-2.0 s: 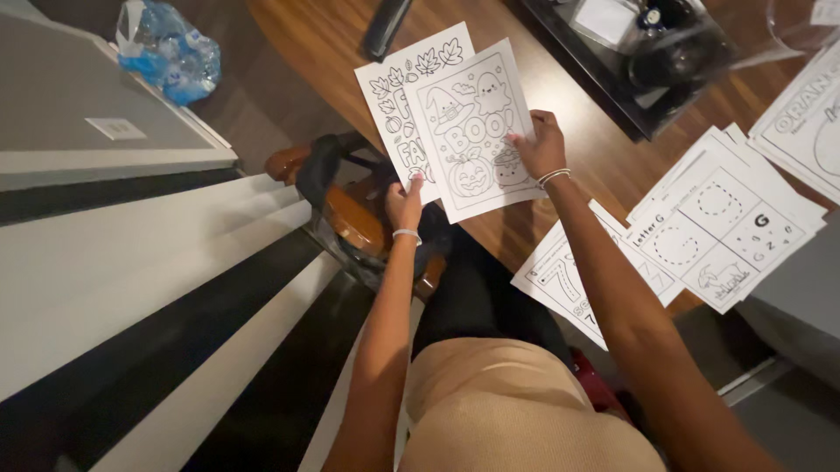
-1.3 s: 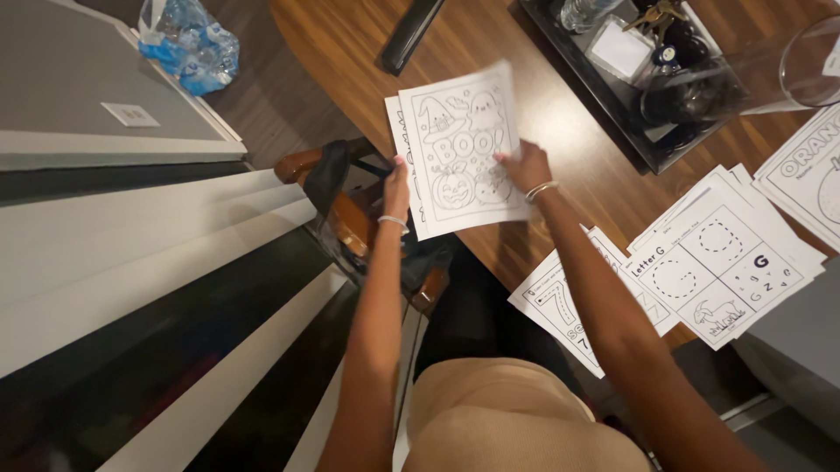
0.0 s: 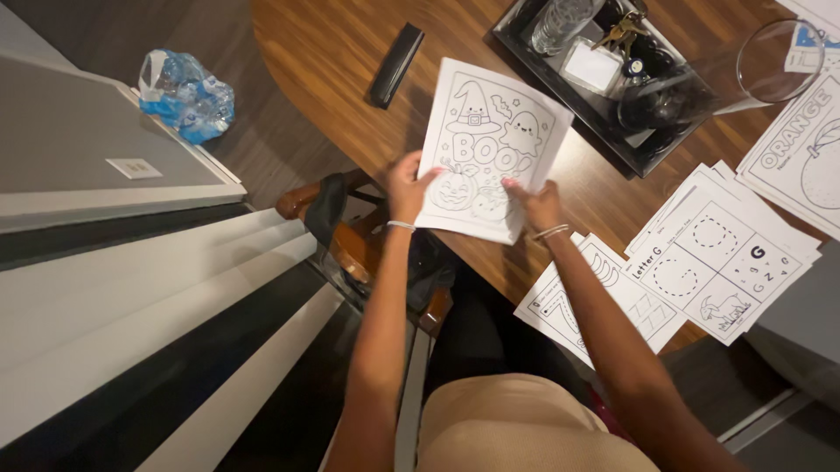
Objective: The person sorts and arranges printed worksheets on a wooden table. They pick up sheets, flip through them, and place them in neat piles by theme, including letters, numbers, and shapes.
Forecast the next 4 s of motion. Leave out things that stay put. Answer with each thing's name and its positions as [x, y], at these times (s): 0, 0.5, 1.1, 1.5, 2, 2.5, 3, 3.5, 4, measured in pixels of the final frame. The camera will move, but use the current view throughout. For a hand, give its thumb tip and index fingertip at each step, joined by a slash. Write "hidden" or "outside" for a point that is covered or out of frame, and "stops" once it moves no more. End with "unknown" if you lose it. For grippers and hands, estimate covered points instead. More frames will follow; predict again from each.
Halloween BOO coloring sheet stack: [491, 151] [451, 133] [473, 95] stops
number seven worksheet stack: [597, 304] [597, 304] [597, 304] [715, 282] [653, 282] [649, 288] [643, 288] [654, 301] [629, 281]
left hand: [440, 172]/[433, 157] [391, 174]/[387, 178] [540, 280]/[530, 284] [562, 286]/[557, 286] [562, 285]/[556, 279] [543, 269]/[543, 267] [570, 260]/[569, 250] [579, 282]/[572, 270] [588, 297]/[580, 287]
right hand: [507, 185]/[511, 189] [484, 176]/[489, 170] [698, 286]/[710, 277] [682, 308]/[712, 287] [600, 325]/[623, 296] [648, 269]/[648, 241] [639, 266]/[629, 252] [648, 282]/[644, 266] [664, 290]/[664, 277]

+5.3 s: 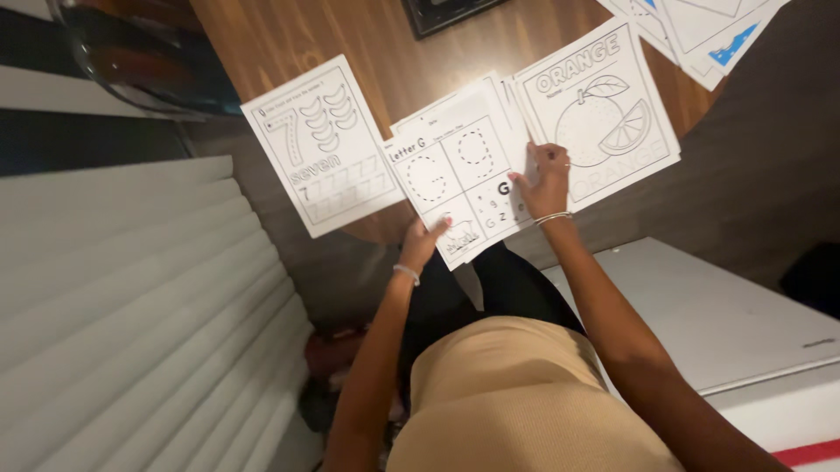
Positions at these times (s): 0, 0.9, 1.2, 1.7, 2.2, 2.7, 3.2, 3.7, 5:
Letter G four-panel goat worksheet: [459, 173] [493, 197] [498, 174] [470, 176] [449, 170] [454, 178] stops
ORANGE coloring sheet stack: [598, 115] [598, 115] [598, 115] [598, 115] [584, 118] [572, 137] [654, 126] [626, 106] [669, 100]
DIAMOND shape worksheet stack: [702, 26] [702, 26] [702, 26] [702, 26] [702, 26] [702, 26] [702, 26] [702, 26] outside
left hand: [447, 222]/[446, 218] [455, 210]/[460, 190] [464, 202]/[463, 184] [444, 177]/[436, 180] [421, 188]/[404, 176] [545, 155]/[539, 150] [638, 131]/[645, 112] [632, 130]/[614, 131] outside
right hand: [510, 178]/[531, 147] [523, 188]/[510, 173] [525, 184]/[510, 170] [534, 165]/[542, 152] [654, 145]/[671, 152] [626, 197]/[625, 183] [703, 112]/[684, 101] [700, 114]/[697, 114] outside

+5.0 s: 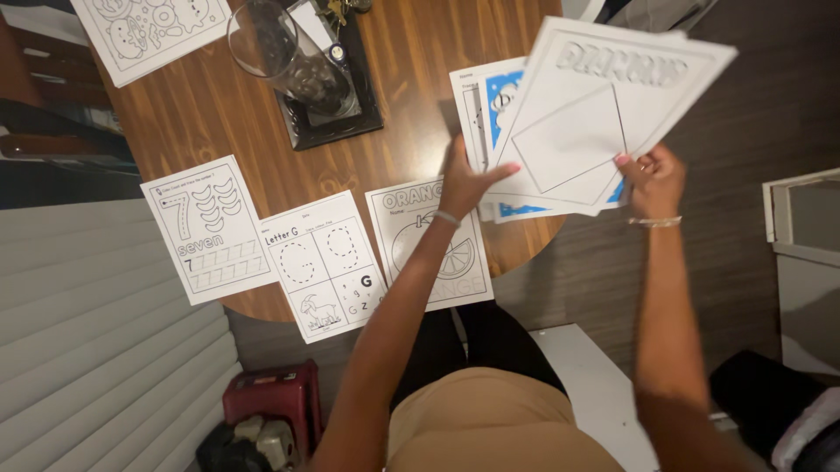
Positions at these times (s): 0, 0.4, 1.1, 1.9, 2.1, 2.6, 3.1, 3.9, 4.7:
ORANGE coloring sheet stack: [430, 244] [430, 244] [430, 244] [430, 244] [430, 244] [430, 244] [430, 244] [532, 229] [515, 199]
DIAMOND shape worksheet stack: [577, 131] [552, 172] [564, 131] [558, 141] [569, 138] [570, 119] [384, 186] [487, 192] [461, 213]
left hand: [515, 167]/[475, 127] [521, 157]/[516, 144] [515, 124]/[514, 99] [516, 136]/[507, 132] [525, 139]/[514, 132] [510, 167]/[496, 173] [386, 246]/[359, 260] [476, 235]/[472, 238] [441, 251]/[424, 248]
right hand: [621, 158]/[627, 142] [577, 169]/[587, 159] [577, 142]/[586, 132] [570, 151]/[578, 141] [569, 153]/[581, 135] [567, 162]/[590, 143] [494, 221]/[498, 207] [568, 234]/[590, 230] [541, 213]/[548, 216]

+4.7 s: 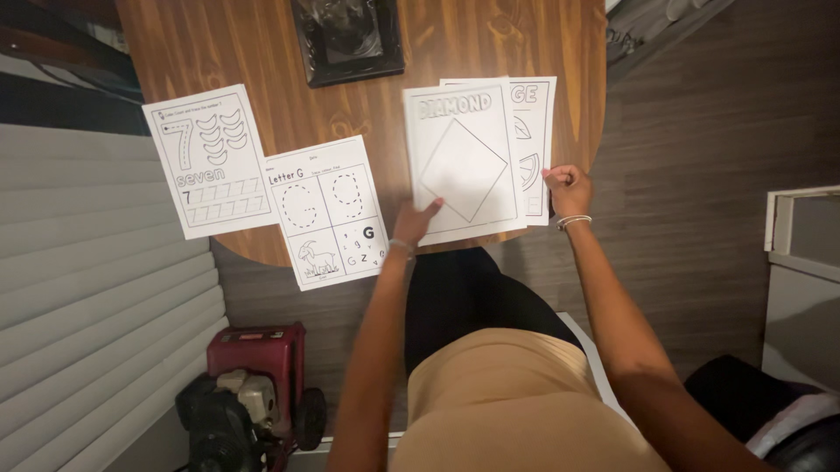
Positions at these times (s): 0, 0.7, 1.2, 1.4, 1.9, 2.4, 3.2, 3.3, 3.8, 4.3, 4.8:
Letter G four-panel goat worksheet: [327, 212] [327, 212] [327, 212] [327, 212] [327, 212] [327, 212] [327, 212] [327, 212] [337, 207] [369, 159] [382, 194]
ORANGE coloring sheet stack: [522, 151] [541, 150] [545, 147] [560, 133] [564, 91] outside outside stops
DIAMOND shape worksheet stack: [465, 164] [487, 154] [489, 153] [502, 148] [478, 153] [495, 131] [523, 48] stops
left hand: [441, 200]/[423, 198] [460, 189]/[452, 190] [464, 188]/[456, 190] [469, 192]/[465, 192] [437, 206]/[434, 203] [448, 183]/[449, 181] [392, 168]/[388, 163] [330, 218]/[315, 217] [330, 272]/[334, 267] [330, 238]/[329, 230] [361, 207]/[344, 196]
right hand: [545, 172]/[551, 176] [544, 172]/[550, 173] [537, 170]/[537, 174] [552, 163]/[552, 168] [600, 117]/[599, 122] outside [499, 170]/[499, 168] [443, 206]/[443, 200] [396, 227]/[400, 213] [413, 176]/[430, 172] [402, 193]/[387, 184]

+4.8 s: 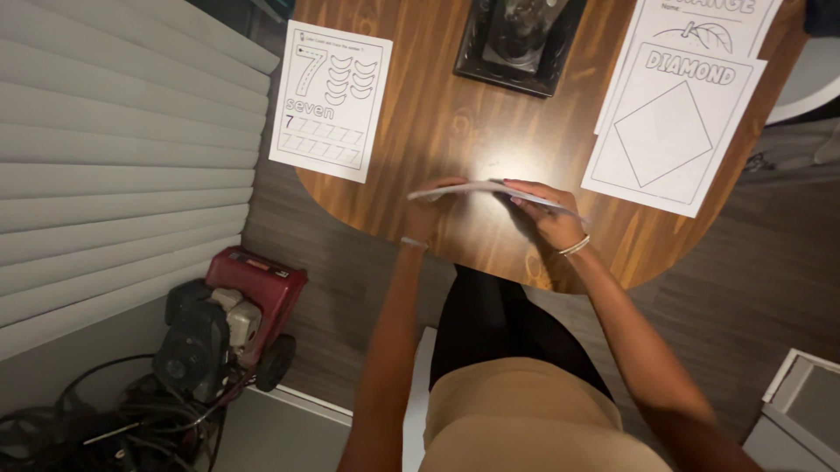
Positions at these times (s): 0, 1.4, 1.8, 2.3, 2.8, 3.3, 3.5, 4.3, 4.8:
number seven worksheet stack: [329, 101] [448, 189] [647, 140] [660, 77] [660, 103] stops
Letter G four-panel goat worksheet: [496, 193] [791, 181] outside outside [757, 212] [575, 154] [522, 155] [381, 147] [359, 149]
left hand: [470, 195]/[453, 177] [406, 234]/[407, 221] [589, 166]/[590, 165] [612, 108]/[615, 106] [606, 146]/[593, 158] [508, 212]/[511, 216] [468, 217]/[473, 218] [311, 185]/[332, 188] [153, 184]/[163, 185]
right hand: [522, 201]/[512, 187] [746, 232]/[755, 225] [835, 283]/outside [816, 296]/[822, 284] [728, 261]/[725, 260] [617, 200]/[659, 169] [568, 198]/[598, 168] [433, 180]/[433, 183] [405, 172]/[408, 179]

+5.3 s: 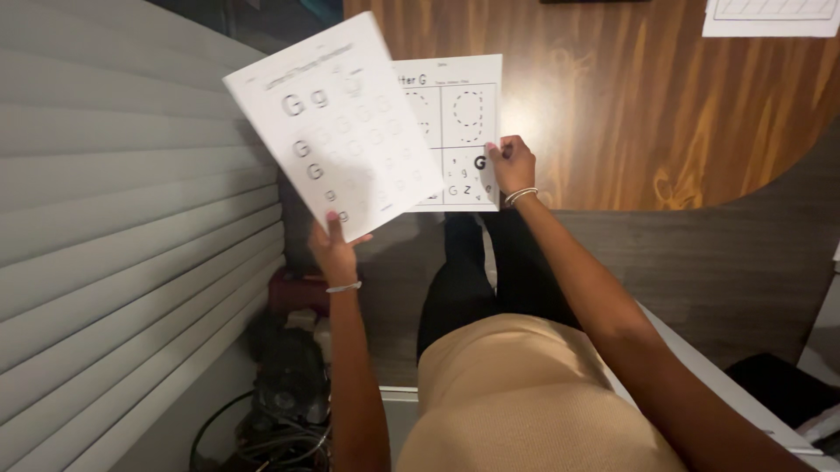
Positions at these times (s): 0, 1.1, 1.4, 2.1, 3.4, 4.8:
Letter G four-panel goat worksheet: [453, 131] [411, 124] [398, 122] stops
Letter G tracing worksheet with goose: [335, 128] [437, 122] [509, 127] [564, 122] hidden [596, 195]
Letter G worksheet with grapes and gift: hidden hidden hidden [455, 112] [560, 134] [673, 148]
left hand: [331, 212]/[340, 208] [393, 186]/[403, 184] [448, 181]/[455, 182] [436, 175]/[441, 175] [483, 181]/[492, 178] [524, 182]/[520, 172]
right hand: [492, 147]/[500, 148] [519, 162]/[524, 137] [558, 174]/[584, 142] [609, 167]/[613, 171] [584, 201]/[626, 172] [718, 190]/[746, 183]

